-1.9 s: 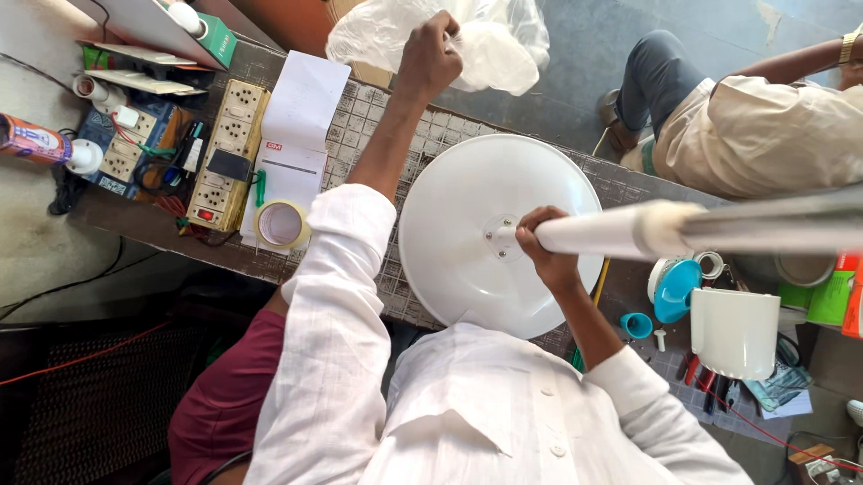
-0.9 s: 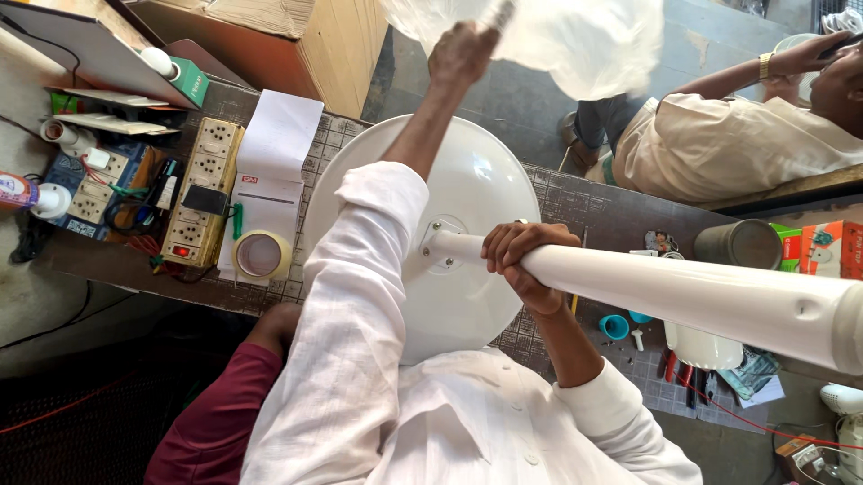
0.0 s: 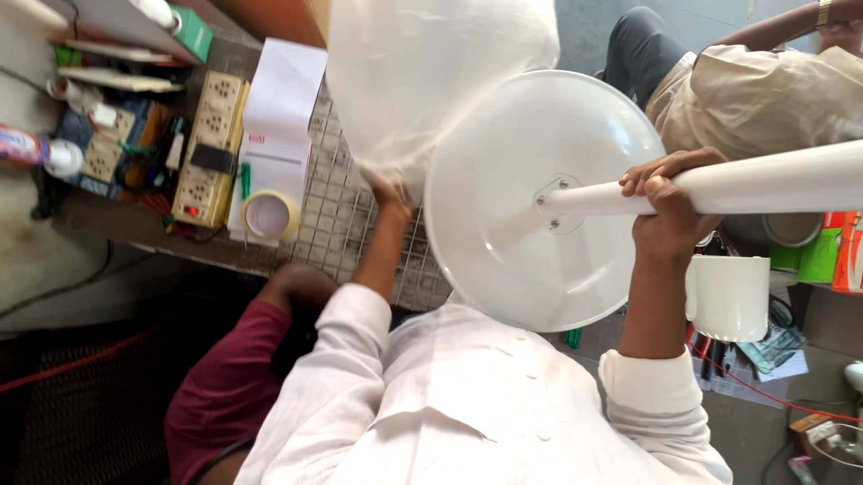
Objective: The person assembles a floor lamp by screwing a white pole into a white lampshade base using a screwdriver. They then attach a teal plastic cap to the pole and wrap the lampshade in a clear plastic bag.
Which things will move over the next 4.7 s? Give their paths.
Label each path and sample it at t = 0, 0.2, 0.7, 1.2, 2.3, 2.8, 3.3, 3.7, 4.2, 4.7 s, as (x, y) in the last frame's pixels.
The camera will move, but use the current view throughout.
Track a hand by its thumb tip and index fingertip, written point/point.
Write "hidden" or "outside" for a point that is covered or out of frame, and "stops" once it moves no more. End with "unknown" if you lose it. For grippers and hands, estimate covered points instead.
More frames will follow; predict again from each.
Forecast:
white round base with pole: (564, 202) (547, 208) (499, 282) (507, 323) (479, 264) (467, 262) (462, 227) (465, 210) (466, 214) (462, 194)
large clear plastic bag: (425, 67) (388, 114) (439, 134) (462, 156) (344, 193) (379, 177) (370, 205) (373, 191) (381, 195) (409, 199)
left hand: (357, 164)/(396, 157) (410, 228)/(433, 240) (391, 210)/(395, 214) (389, 253)/(387, 249) (414, 327)/(404, 314) (403, 319)/(403, 314) (455, 340)/(450, 335) (485, 308)/(480, 305) (478, 311)/(473, 304) (499, 335)/(496, 329)
right hand: (654, 183)/(664, 177) (613, 179)/(623, 172) (564, 246)/(565, 238) (564, 273)/(561, 266) (537, 191)/(544, 204) (527, 189)/(531, 196) (536, 144)/(549, 135) (489, 148)/(506, 148) (482, 173)/(486, 162) (550, 93)/(558, 115)

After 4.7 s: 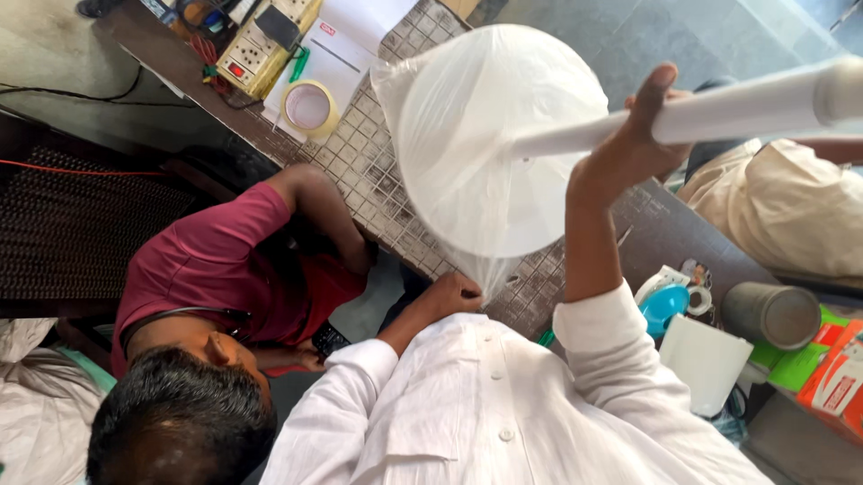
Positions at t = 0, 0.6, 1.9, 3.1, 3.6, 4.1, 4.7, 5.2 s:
white round base with pole: (520, 144) (568, 174) (543, 174) (508, 176) (511, 190) (504, 205) stops
large clear plastic bag: (458, 141) (536, 154) (547, 183) (463, 176) (464, 194) (507, 201) (505, 201) (505, 212)
left hand: (478, 302)/(477, 297) (509, 271)/(489, 256) (591, 128)/(582, 133) (434, 291)/(435, 281) (437, 322)/(446, 318) (510, 320)/(525, 303) (531, 271)/(535, 267) (515, 251)/(499, 273)
right hand: (659, 74)/(651, 104) (619, 217)/(687, 192) (561, 296)/(569, 293) (533, 111)/(546, 102) (532, 153)/(551, 136) (573, 263)/(566, 248) (515, 313)/(513, 308) (519, 285)/(520, 277)

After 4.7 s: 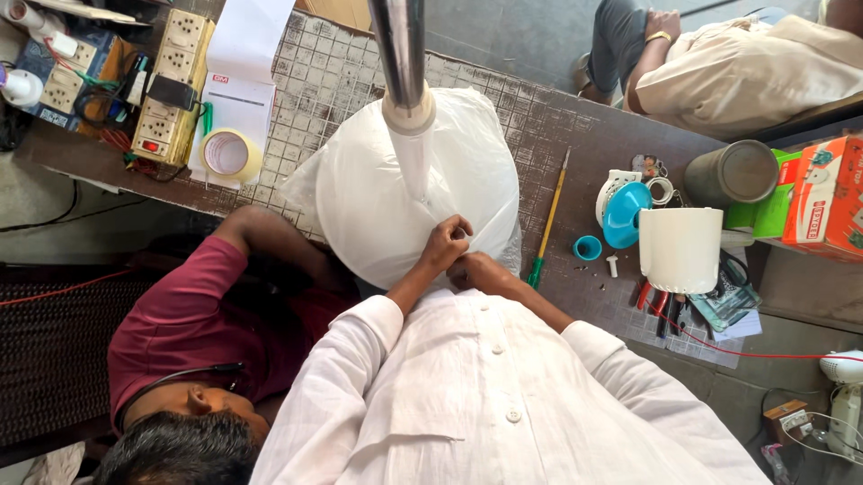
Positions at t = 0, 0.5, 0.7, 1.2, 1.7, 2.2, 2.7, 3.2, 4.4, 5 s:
large clear plastic bag: (411, 189) (413, 198) (410, 199) (404, 202) (404, 199) (403, 204) (408, 202) (403, 209) (401, 202) (401, 199)
left hand: (463, 241)/(465, 235) (442, 229)/(439, 255) (453, 241)/(449, 263) (434, 226)/(442, 228) (420, 225)/(432, 253) (396, 216)/(414, 231) (414, 229)/(408, 234) (408, 217)/(414, 226) (432, 219)/(421, 231) (430, 192)/(440, 218)
right hand: (462, 284)/(459, 281) (445, 256)/(444, 248) (444, 271)/(441, 264) (414, 292)/(423, 275) (444, 236)/(445, 238) (440, 230)/(441, 225) (444, 257)/(444, 239) (444, 265)/(443, 258) (444, 218)/(438, 213) (447, 240)/(443, 237)

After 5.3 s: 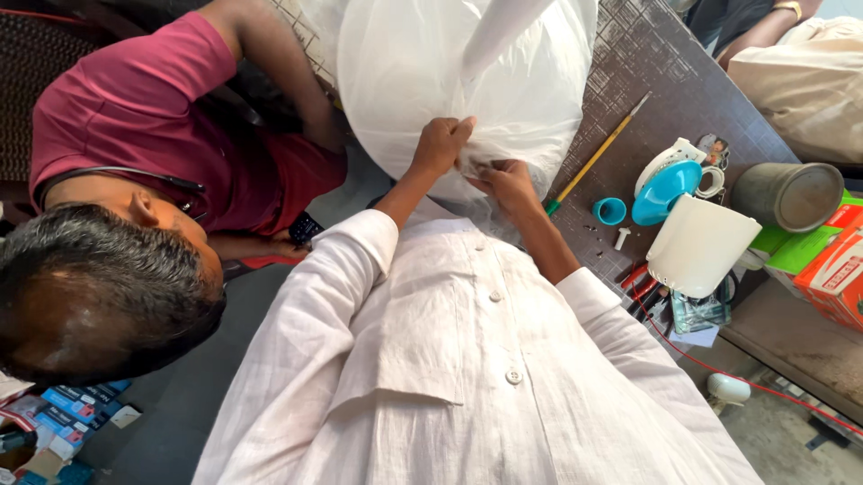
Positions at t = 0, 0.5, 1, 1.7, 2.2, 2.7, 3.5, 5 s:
left hand: (476, 124)/(460, 144) (473, 154)/(464, 152) (465, 158)/(448, 153) (477, 145)/(464, 151) (461, 130)/(451, 134) (458, 115)/(450, 129) (460, 117)/(450, 130) (466, 125)/(449, 142)
right hand: (478, 167)/(473, 165) (490, 151)/(486, 148) (457, 129)/(456, 128) (472, 96)/(470, 93) (468, 101)/(478, 97) (472, 144)/(472, 132) (464, 125)/(471, 119) (480, 147)/(475, 140)

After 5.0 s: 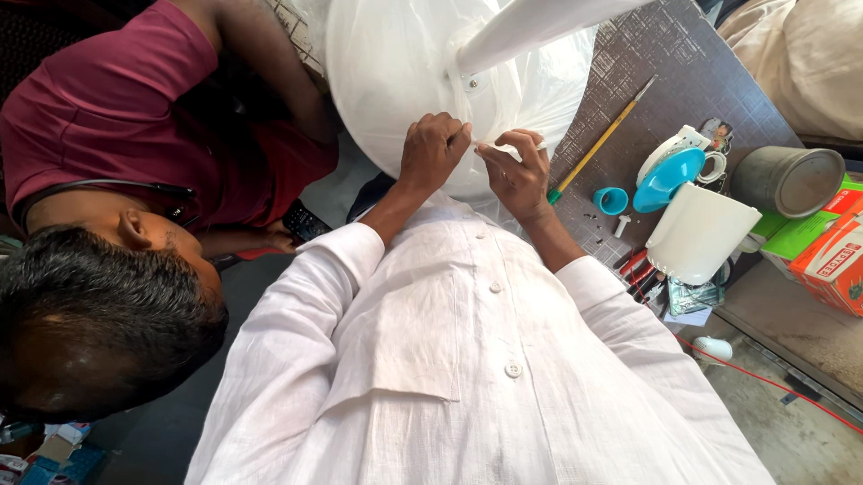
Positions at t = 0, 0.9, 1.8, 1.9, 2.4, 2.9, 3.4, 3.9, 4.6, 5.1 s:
left hand: (469, 130)/(452, 146) (464, 140)/(454, 148) (467, 136)/(449, 146) (480, 141)/(460, 151) (459, 128)/(447, 135) (467, 115)/(466, 138) (462, 120)/(468, 114) (462, 137)/(465, 95) (464, 131)/(454, 85) (457, 129)/(465, 103)
right hand: (485, 155)/(480, 149) (495, 135)/(501, 136) (483, 132)/(486, 125) (478, 133)/(484, 123) (487, 134)/(485, 127) (475, 138)/(486, 137) (483, 146)/(472, 136) (473, 131)/(466, 126) (473, 128)/(467, 119) (474, 133)/(468, 132)

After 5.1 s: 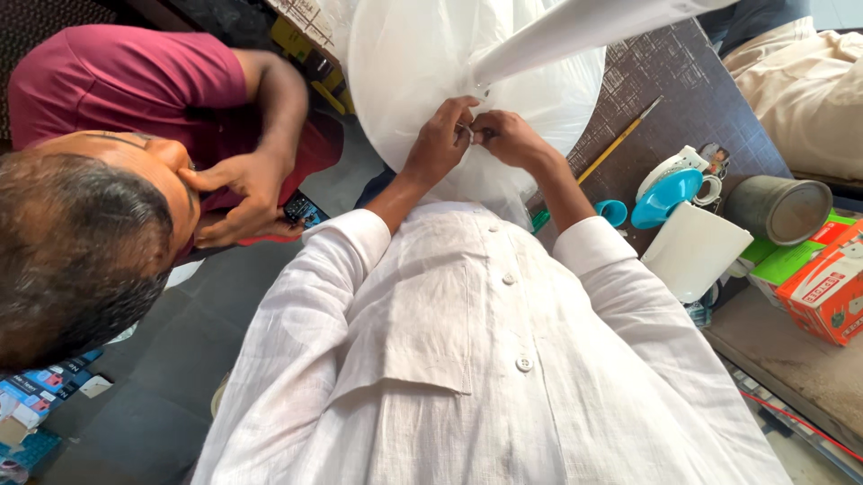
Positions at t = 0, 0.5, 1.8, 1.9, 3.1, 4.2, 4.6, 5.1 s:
small crumpled plastic bag: hidden hidden hidden hidden hidden outside outside (839, 430)
left hand: (465, 130)/(476, 103) (472, 135)/(459, 135) (420, 138)/(353, 113) (442, 123)/(384, 81) (515, 385)/(518, 371) (554, 401)/(561, 383) outside/(700, 465) (774, 422)/outside
right hand: (481, 136)/(475, 134) (480, 128)/(480, 134) (505, 151)/(531, 119) (509, 164)/(525, 140) outside outside outside outside

